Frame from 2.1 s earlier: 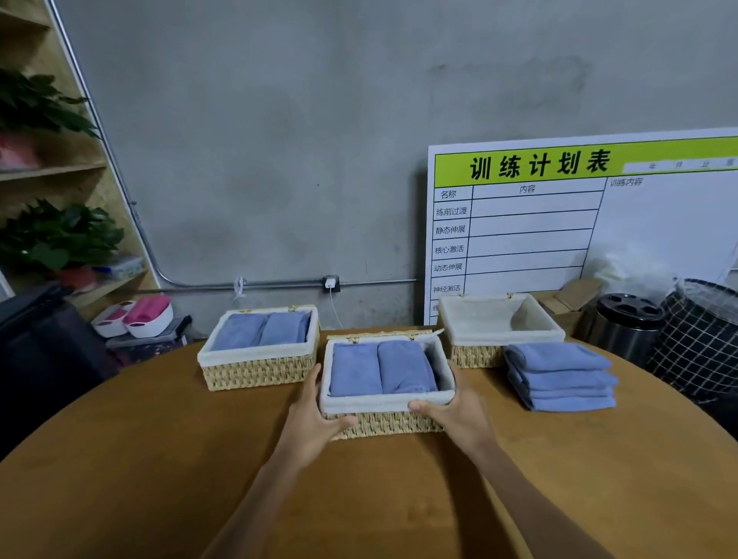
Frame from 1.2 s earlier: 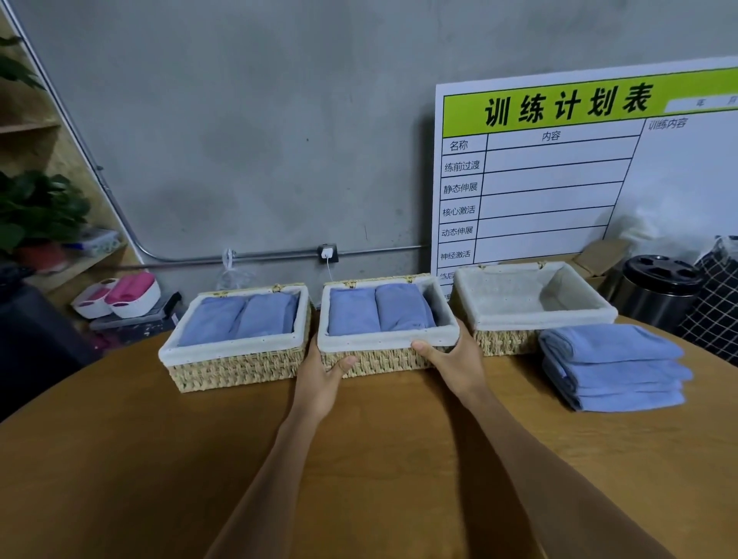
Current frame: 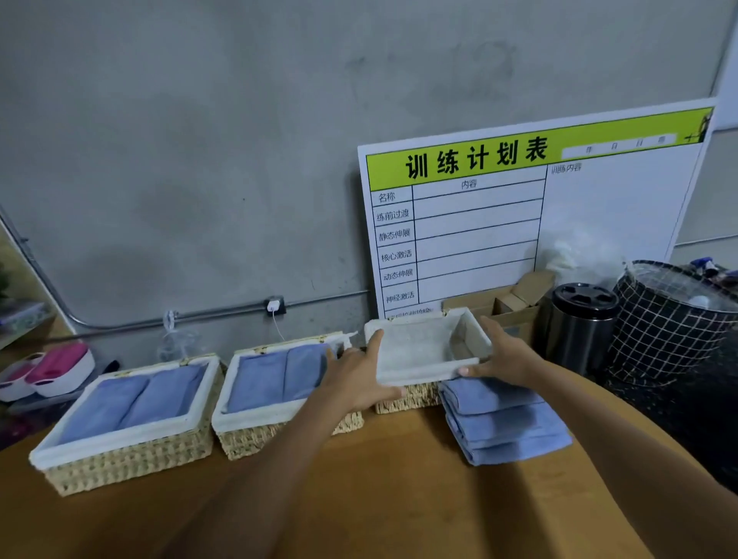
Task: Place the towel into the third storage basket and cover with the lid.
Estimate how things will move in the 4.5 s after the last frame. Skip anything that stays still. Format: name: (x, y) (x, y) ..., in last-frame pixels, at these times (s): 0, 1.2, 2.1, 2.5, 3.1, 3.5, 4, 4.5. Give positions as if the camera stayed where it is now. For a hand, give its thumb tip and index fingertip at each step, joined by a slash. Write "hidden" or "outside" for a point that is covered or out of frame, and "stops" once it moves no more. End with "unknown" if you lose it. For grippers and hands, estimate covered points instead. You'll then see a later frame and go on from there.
wicker basket with lid: (427, 357) (314, 486) outside outside stops
folded blue towels: (496, 403) (496, 403) (496, 403) (496, 403) (495, 397) (499, 397) (371, 450) outside
left hand: (407, 387)/(379, 324) outside outside outside (466, 362)/(463, 374) (501, 396)/(488, 388) (371, 442)/(338, 424) outside
right hand: (457, 375)/(478, 319) outside/(399, 487) outside outside (503, 429)/(503, 408) (513, 444)/(506, 422) (392, 435)/(424, 382) outside

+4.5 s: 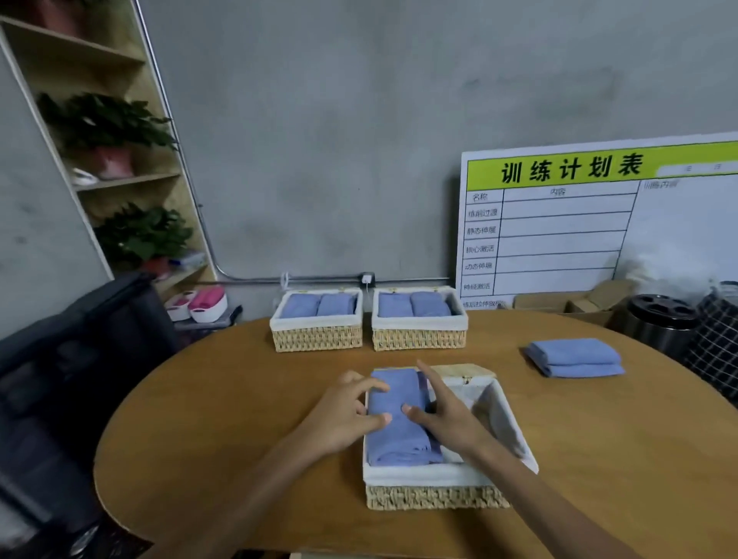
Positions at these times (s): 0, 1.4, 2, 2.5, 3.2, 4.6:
folded blue towels: (399, 417) (409, 437) (417, 422) stops
folded blue towels: (574, 357) (574, 357) (574, 357) (577, 357) (496, 326) (459, 429)
left hand: (390, 414)/(389, 387) (397, 473)/(392, 423) (529, 334)/(530, 343) (562, 362)/(547, 357) (491, 316)/(477, 315) (472, 461)/(451, 406)
right hand: (395, 408)/(412, 359) (412, 460)/(402, 415) (573, 374)/(572, 385) (583, 371)/(576, 380) (512, 324)/(528, 324) (476, 456)/(461, 405)

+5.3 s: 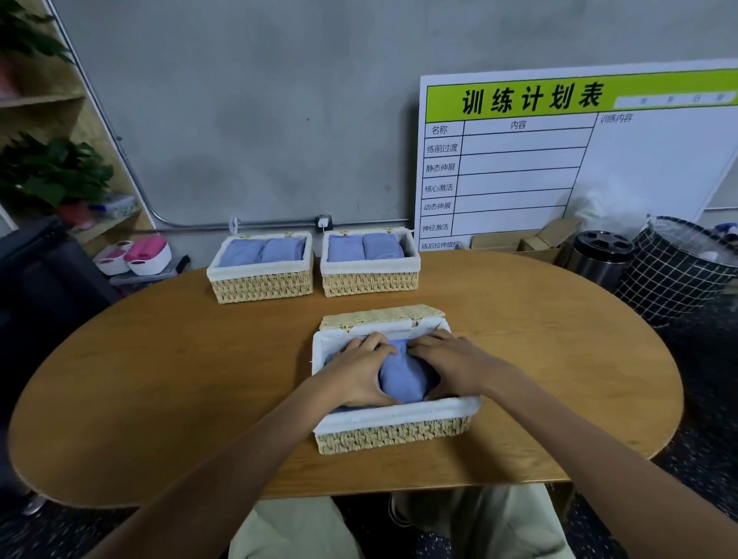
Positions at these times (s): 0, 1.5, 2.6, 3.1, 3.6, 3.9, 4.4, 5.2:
wicker basket with lid: (394, 386) (417, 382) (493, 317) (482, 275) (469, 259) (469, 259) (466, 270) (467, 272)
folded blue towels: (402, 371) (425, 372) (483, 244) stops
left hand: (402, 402)/(398, 348) (374, 362)/(364, 313) (492, 331)/(456, 294) (482, 281)/(444, 259) (469, 259)/(433, 261) (469, 257)/(435, 262) (453, 220)/(420, 217) (442, 195)/(414, 189)
right hand: (418, 398)/(404, 352) (435, 390)/(433, 348) (545, 318)/(563, 301) (523, 265)/(533, 257) (506, 249)/(514, 242) (505, 247)/(513, 241) (528, 203)/(503, 234) (526, 185)/(495, 210)

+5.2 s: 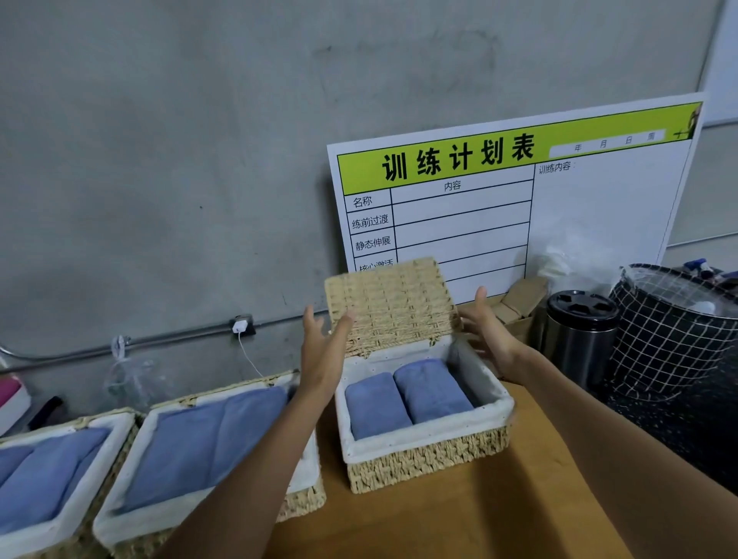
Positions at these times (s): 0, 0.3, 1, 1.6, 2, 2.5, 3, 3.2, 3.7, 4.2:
wicker basket with lid: (208, 467) (208, 467) (208, 467) (246, 461) (234, 458) (208, 473) (213, 469) stops
wicker basket with lid: (421, 409) (423, 404) (446, 393) stops
wicker basket with lid: (55, 486) (55, 486) (55, 486) (55, 486) (55, 486) (55, 486) (55, 486) (55, 486) (35, 515) (25, 514)
left hand: (351, 311)/(310, 302) (302, 306)/(301, 299) (204, 311)/(215, 317) (183, 378)/(175, 362) (167, 369)/(144, 336) (62, 414)/(64, 377) (37, 429)/(55, 359) outside outside outside
right hand: (480, 282)/(442, 315) (508, 278)/(460, 312) (338, 286)/(333, 315) (261, 333)/(289, 342) (266, 299)/(289, 309) (284, 319)/(302, 331) (160, 345)/(201, 357) (59, 368)/(126, 370) (50, 396)/(115, 385) (54, 390)/(112, 367)

